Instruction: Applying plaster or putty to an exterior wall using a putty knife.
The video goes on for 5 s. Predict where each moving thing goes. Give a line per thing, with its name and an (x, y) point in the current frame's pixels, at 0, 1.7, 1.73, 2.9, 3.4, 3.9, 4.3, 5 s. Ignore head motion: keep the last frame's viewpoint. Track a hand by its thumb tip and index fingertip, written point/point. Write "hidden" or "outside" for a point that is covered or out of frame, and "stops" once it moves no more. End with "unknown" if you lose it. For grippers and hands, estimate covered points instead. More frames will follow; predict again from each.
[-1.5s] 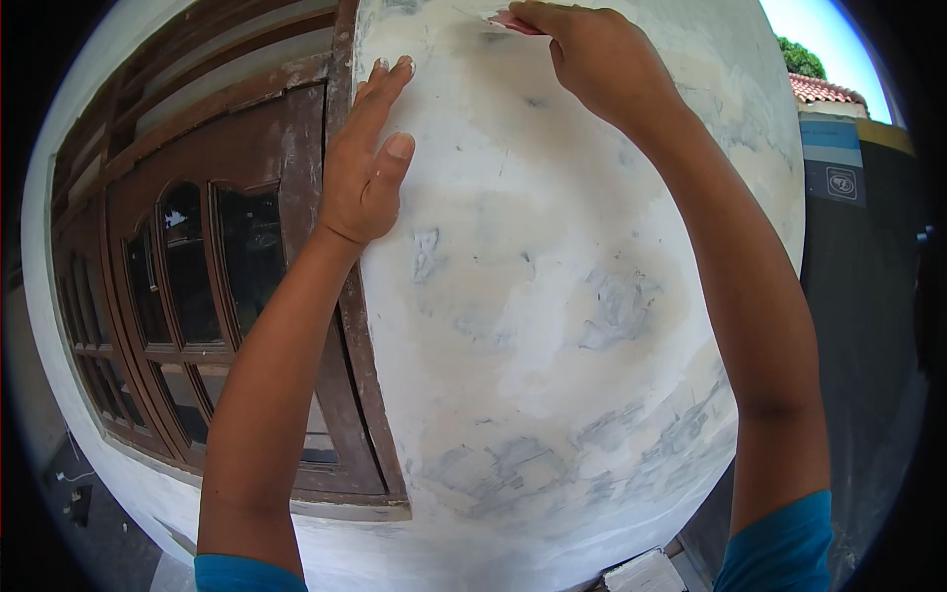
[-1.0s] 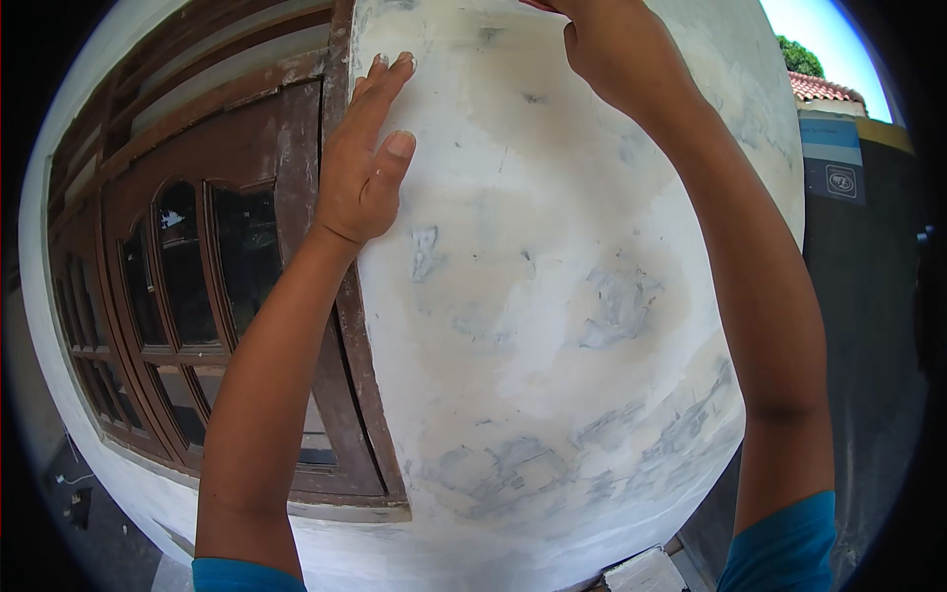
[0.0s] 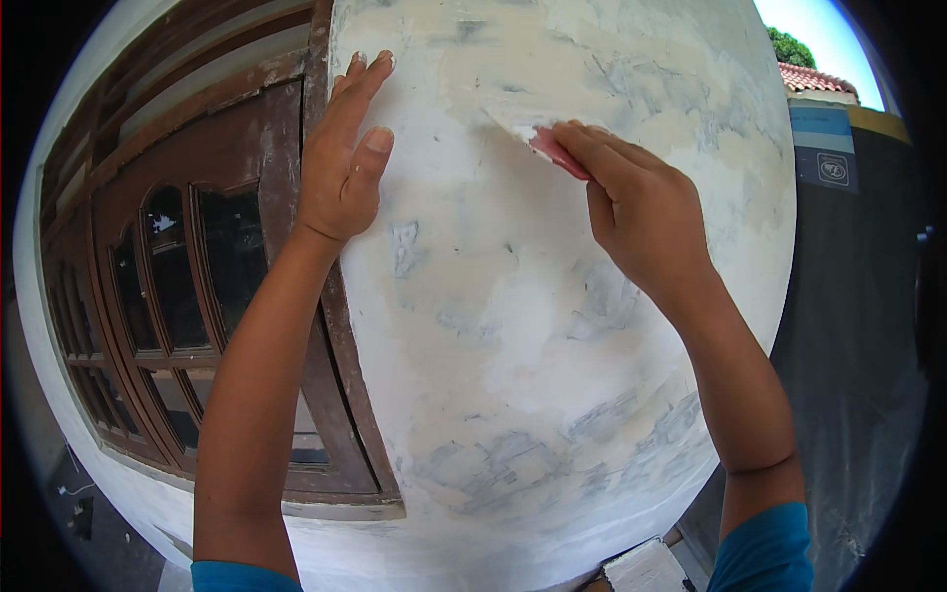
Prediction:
red putty scraper: (547, 141) (486, 238) (500, 212) (556, 124) (533, 144) (540, 94) (530, 128) (490, 197)
right hand: (597, 171)/(561, 122) (538, 230)/(504, 182) (548, 204)/(515, 159) (615, 127)/(570, 114) (584, 172)/(561, 134) (589, 123)/(578, 105) (575, 155)/(562, 116) (511, 242)/(497, 207)

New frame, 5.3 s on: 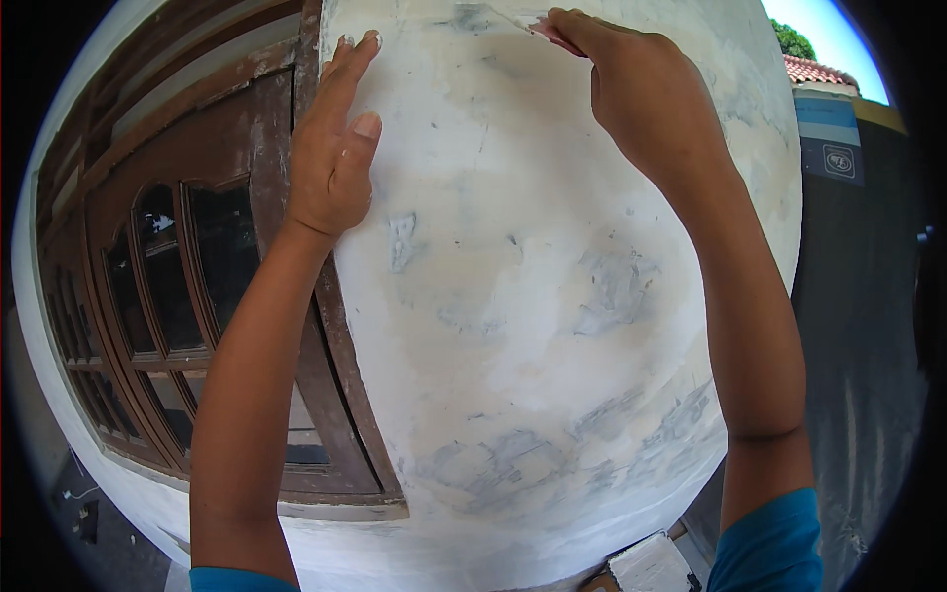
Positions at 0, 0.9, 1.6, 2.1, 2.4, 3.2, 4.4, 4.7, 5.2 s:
red putty scraper: (545, 28) (502, 114) (473, 24) (575, 25) (556, 234) (572, 42) (400, 119) (448, 261) (427, 206)
left hand: (377, 118)/(377, 44) (372, 124)/(374, 52) (385, 119)/(384, 45) (384, 117)/(386, 42) (369, 125)/(371, 52) (390, 122)/(394, 49) (297, 154)/(299, 87) (303, 180)/(303, 117) (321, 181)/(314, 116)
right hand: (592, 57)/(575, 38) (553, 132)/(543, 123) (530, 52)/(508, 41) (616, 53)/(583, 35) (597, 244)/(577, 219) (610, 62)/(583, 45) (439, 124)/(427, 109) (472, 284)/(456, 244) (454, 217)/(447, 190)

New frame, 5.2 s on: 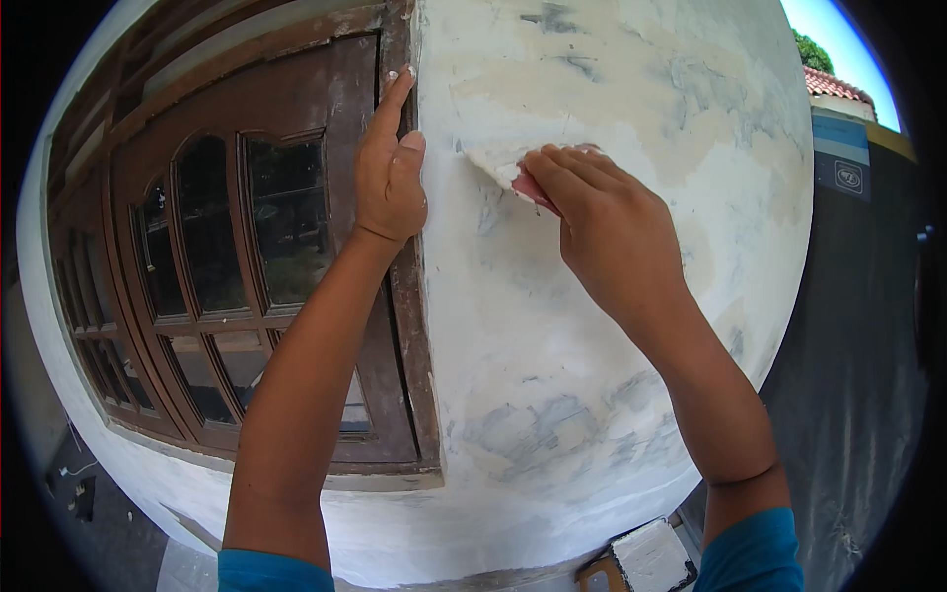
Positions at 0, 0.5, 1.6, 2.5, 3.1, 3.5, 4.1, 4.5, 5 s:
red putty scraper: (525, 176) (491, 81) (600, 543) (707, 559) (679, 575) (669, 557) (657, 570) (630, 575) (633, 580)
left hand: (411, 140)/(407, 77) (412, 134)/(409, 71) (511, 560)/(517, 520) (594, 558)/(601, 546) (604, 581)/(605, 591) stops
right hand: (551, 189)/(544, 164) (521, 94)/(524, 91) (604, 553)/(602, 543) (718, 559)/(715, 553) (682, 576)/(683, 575) (671, 553)/(675, 553) (662, 566)/(665, 566) (636, 573)/(636, 574) (639, 577)/(641, 577)

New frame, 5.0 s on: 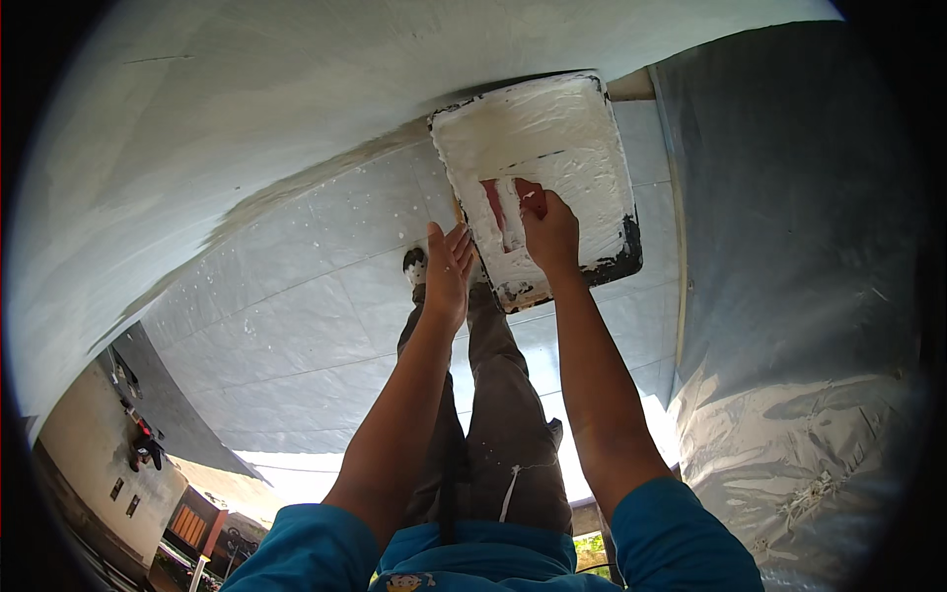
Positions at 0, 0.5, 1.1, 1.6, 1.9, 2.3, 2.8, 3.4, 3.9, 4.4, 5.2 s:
red putty scraper: (512, 212) (511, 201) (543, 194) (516, 207) (507, 218) (505, 217) (487, 214) (484, 213) (518, 208) (523, 204) (541, 205)
right hand: (525, 209)/(531, 207) (521, 202)/(527, 196) (549, 198)/(551, 196) (521, 209)/(529, 209) (521, 214)/(530, 213) (514, 217)/(520, 213) (500, 213)/(507, 212) (500, 212)/(504, 212) (520, 208)/(525, 207) (524, 209)/(530, 203) (538, 209)/(546, 200)

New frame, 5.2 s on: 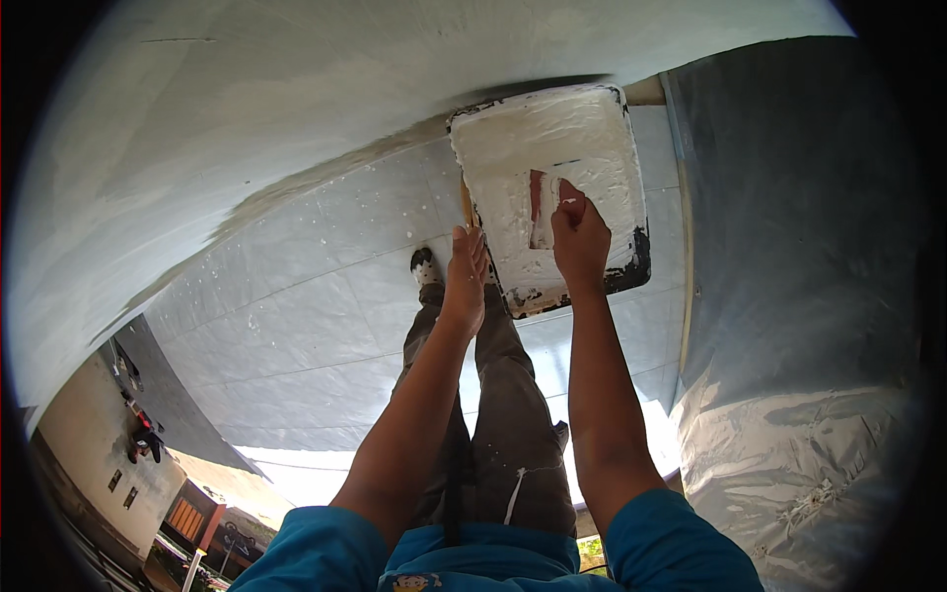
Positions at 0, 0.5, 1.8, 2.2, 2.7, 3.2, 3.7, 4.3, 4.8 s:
red putty scraper: (553, 209) (542, 214) (517, 230) (545, 219) (525, 232) (523, 233) (541, 222) (529, 230) (529, 223)
right hand: (550, 212)/(557, 203) (548, 212)/(554, 209) (534, 222)/(539, 216) (548, 219)/(554, 212) (538, 227)/(544, 217) (535, 228)/(540, 216) (553, 215)/(559, 204) (540, 226)/(535, 219) (541, 218)/(542, 218)

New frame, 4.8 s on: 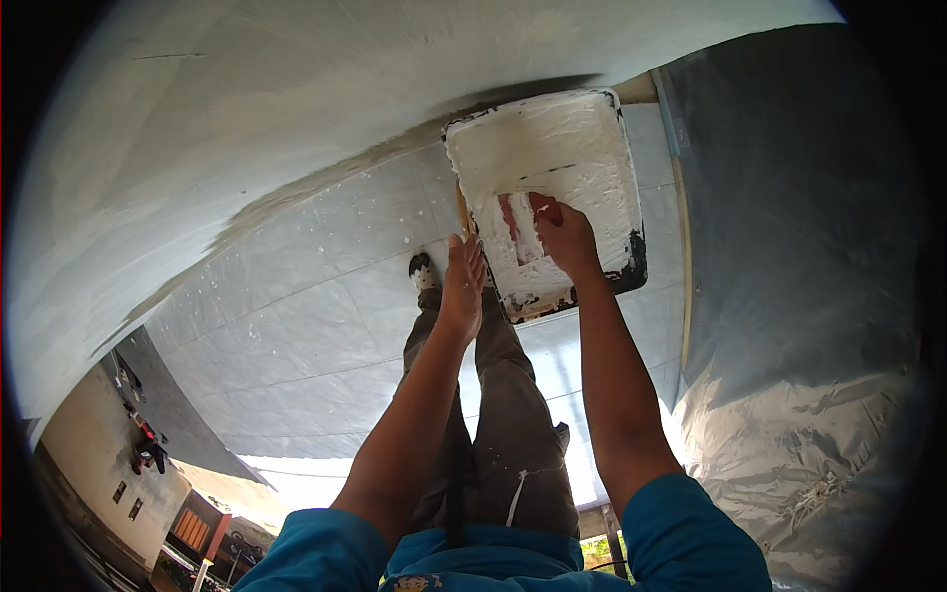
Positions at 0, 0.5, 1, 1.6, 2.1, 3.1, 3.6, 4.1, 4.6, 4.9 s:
red putty scraper: (525, 226) (513, 235) (517, 220) (551, 225) (585, 233) hidden hidden hidden hidden hidden
right hand: (537, 221)/(539, 221) (525, 228)/(522, 230) (533, 214)/(526, 215) (566, 221)/(556, 213) (608, 238)/(600, 222) unknown

